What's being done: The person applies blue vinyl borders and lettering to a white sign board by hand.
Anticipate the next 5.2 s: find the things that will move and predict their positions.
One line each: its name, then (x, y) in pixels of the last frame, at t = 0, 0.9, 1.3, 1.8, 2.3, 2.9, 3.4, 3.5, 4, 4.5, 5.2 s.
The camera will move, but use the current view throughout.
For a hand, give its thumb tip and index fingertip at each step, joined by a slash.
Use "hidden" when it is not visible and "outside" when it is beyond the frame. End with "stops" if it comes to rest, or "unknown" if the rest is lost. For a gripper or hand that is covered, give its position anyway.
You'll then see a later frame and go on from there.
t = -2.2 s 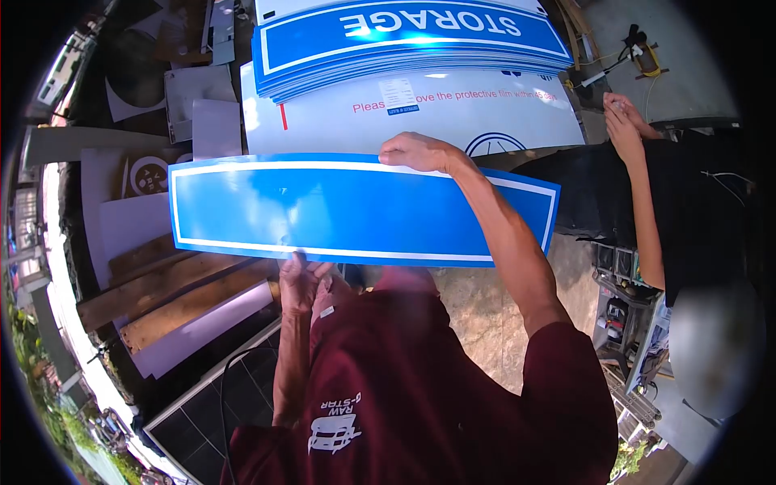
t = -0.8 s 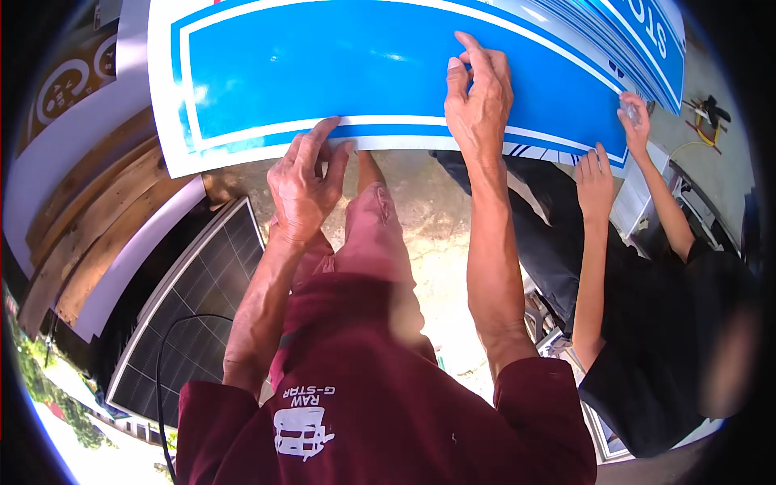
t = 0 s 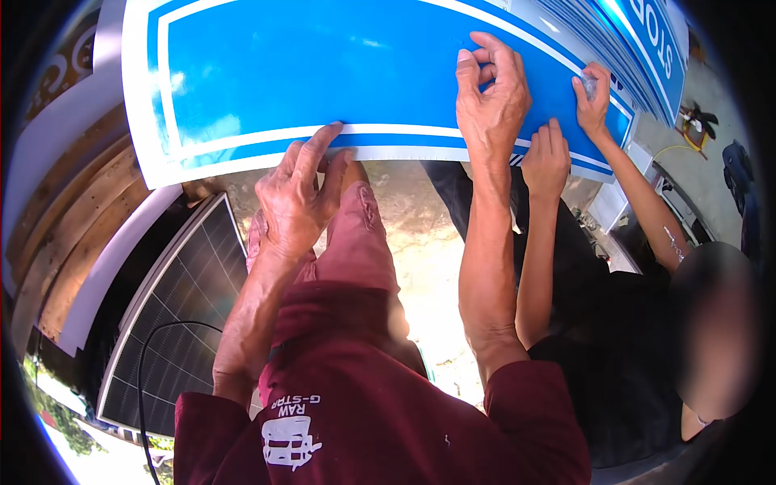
blue vinyl T-shaped scrap: hidden hidden (450, 50) (449, 54) (449, 58) (439, 40) (437, 57) (437, 61) (433, 95) (432, 126) (400, 214)
left hand: (347, 154)/(338, 124) (348, 157)/(351, 117) (348, 157)/(351, 117) (350, 156)/(351, 116) (352, 158)/(349, 121) (353, 158)/(351, 121) (355, 157)/(352, 122) (355, 156)/(353, 120) (352, 156)/(352, 119) (354, 154)/(353, 119) (387, 222)/(375, 171)
right hand: (463, 57)/(470, 41) (458, 51)/(466, 50) (455, 52)/(463, 57) (457, 57)/(463, 62) (457, 61)/(463, 65) (443, 48)/(456, 36) (449, 65)/(447, 57) (448, 70)/(448, 62) (444, 114)/(443, 105) (441, 147)/(442, 139) (414, 207)/(414, 199)

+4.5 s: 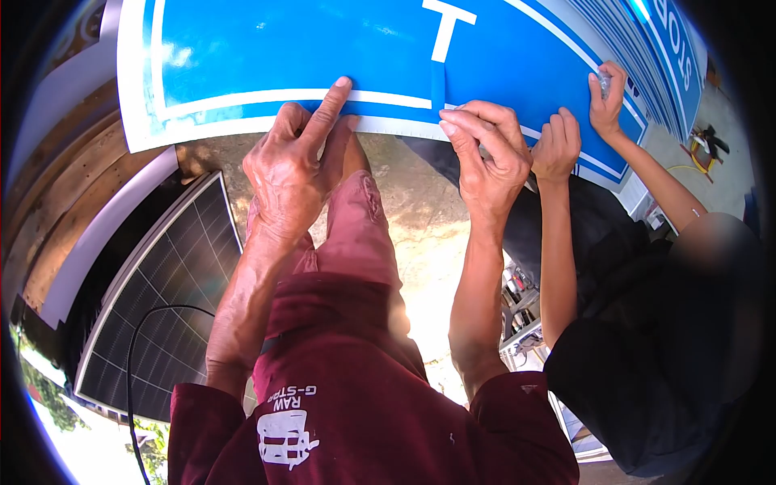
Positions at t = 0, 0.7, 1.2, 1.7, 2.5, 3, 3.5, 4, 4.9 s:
blue vinyl T-shaped scrap: (439, 97) (395, 191) (318, 286) (274, 306) (165, 236) (149, 167) (187, 151) (202, 167) (284, 191)
left hand: (349, 124)/(350, 81) (379, 199)/(369, 137) (298, 281)/(302, 248) (284, 326)/(277, 287) (149, 204)/(177, 201) (154, 145)/(179, 122) (196, 130)/(215, 116) (221, 141)/(235, 130) (282, 199)/(305, 168)
right hand: (447, 122)/(449, 111) (411, 183)/(412, 174) (297, 327)/(312, 270) (288, 314)/(287, 303) (315, 216)/(322, 195) (440, 118)/(441, 114) (457, 111)/(452, 112) (355, 121)/(361, 103) (292, 204)/(304, 163)

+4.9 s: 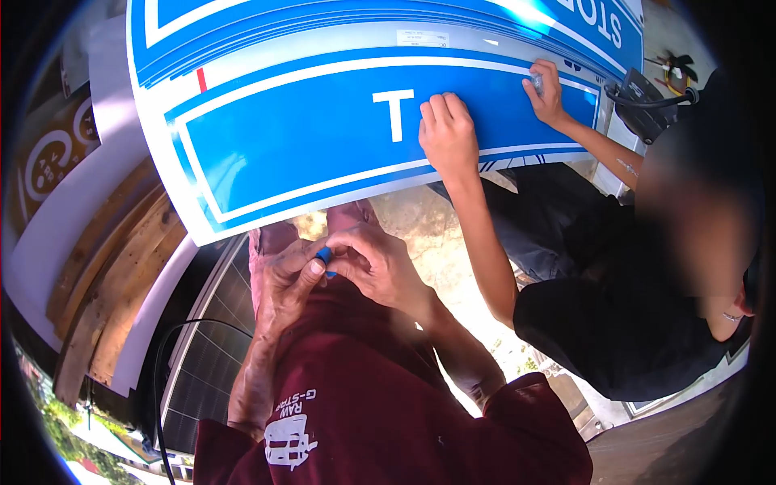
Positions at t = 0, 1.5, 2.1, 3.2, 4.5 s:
blue vinyl T-shaped scrap: (325, 258) (319, 241) (356, 59) hidden (340, 159)
left hand: (326, 264)/(332, 241) (311, 243)/(314, 229) (124, 182)/(120, 167) (74, 133)/(79, 122) (173, 198)/(179, 197)
right hand: (331, 263)/(332, 241) (322, 249)/(324, 233) (357, 57)/(356, 43) (329, 145)/(332, 131) (343, 160)/(342, 144)

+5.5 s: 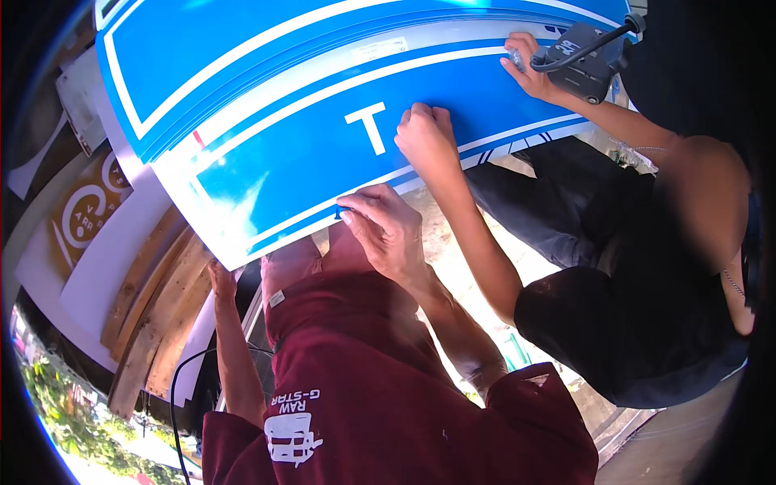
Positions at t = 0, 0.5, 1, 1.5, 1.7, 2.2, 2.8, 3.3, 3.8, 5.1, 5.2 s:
blue vinyl T-shaped scrap: (339, 212) (341, 140) (320, 75) (329, 64) (335, 59) (324, 64) (315, 67) stops
left hand: (226, 249)/(229, 243) (218, 250)/(227, 246) (196, 221)/(204, 220) (199, 217)/(201, 220) (192, 224)/(193, 229) (193, 227)/(195, 226) (212, 253)/(218, 254) (219, 260)/(226, 263) (224, 248)/(224, 247) stops
right hand: (346, 214)/(343, 200) (339, 145)/(340, 135) (308, 80)/(317, 74) (319, 66)/(326, 61) (324, 61)/(330, 54) (315, 73)/(319, 65) (311, 89)/(310, 78) (313, 157)/(308, 140) (354, 179)/(350, 170) stops

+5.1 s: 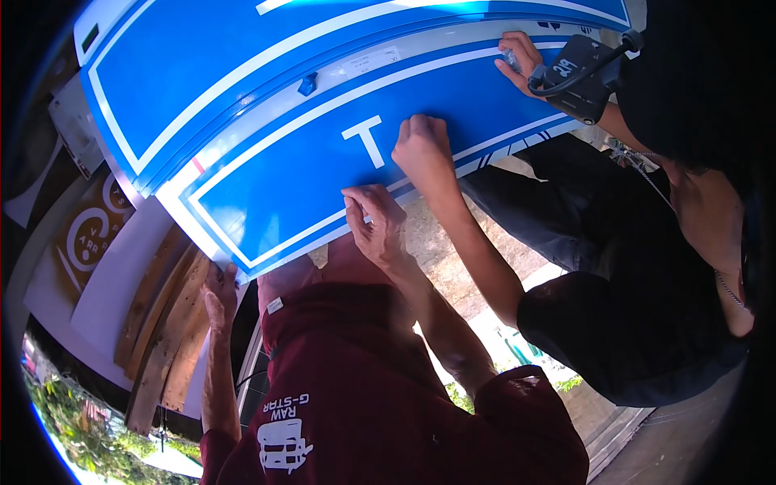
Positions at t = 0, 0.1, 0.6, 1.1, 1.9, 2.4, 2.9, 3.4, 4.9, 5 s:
left hand: (231, 264)/(230, 264) (231, 264)/(230, 264) (230, 262)/(227, 262) (227, 256)/(219, 246) (239, 250)/(212, 243) (240, 250)/(211, 243) (238, 248)/(216, 243) (240, 250)/(210, 242) (242, 251)/(217, 247) (242, 251)/(217, 246)
right hand: (352, 198)/(348, 188) (352, 198)/(348, 188) (384, 197)/(383, 186) (455, 145)/(456, 139) (402, 143)/(413, 142) (399, 142)/(412, 145) (398, 142)/(409, 131) (398, 141)/(409, 133) (394, 143)/(403, 137) (395, 144)/(403, 137)

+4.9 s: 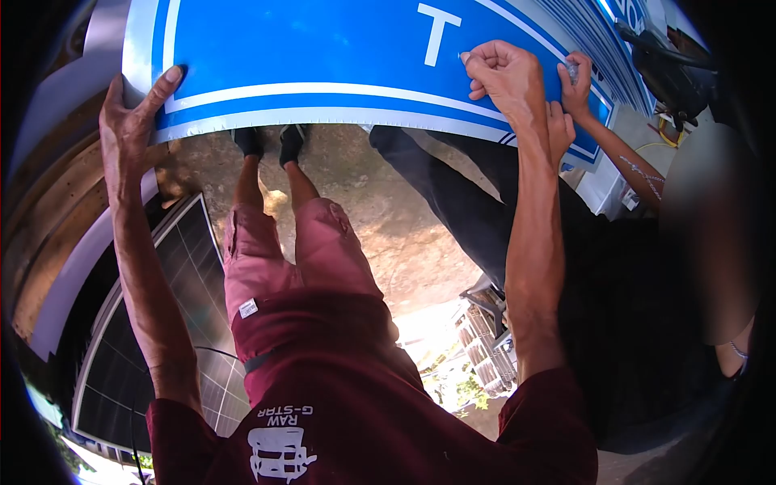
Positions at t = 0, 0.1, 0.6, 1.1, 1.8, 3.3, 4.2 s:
blue vinyl O-shaped scrap: hidden hidden hidden (463, 55) (462, 52) (477, 51) (494, 68)
right hand: (462, 56)/(467, 59) (464, 55)/(468, 58) (462, 56)/(464, 58) (468, 55)/(469, 57) (465, 57)/(472, 56) (480, 56)/(485, 65) (496, 83)/(497, 91)

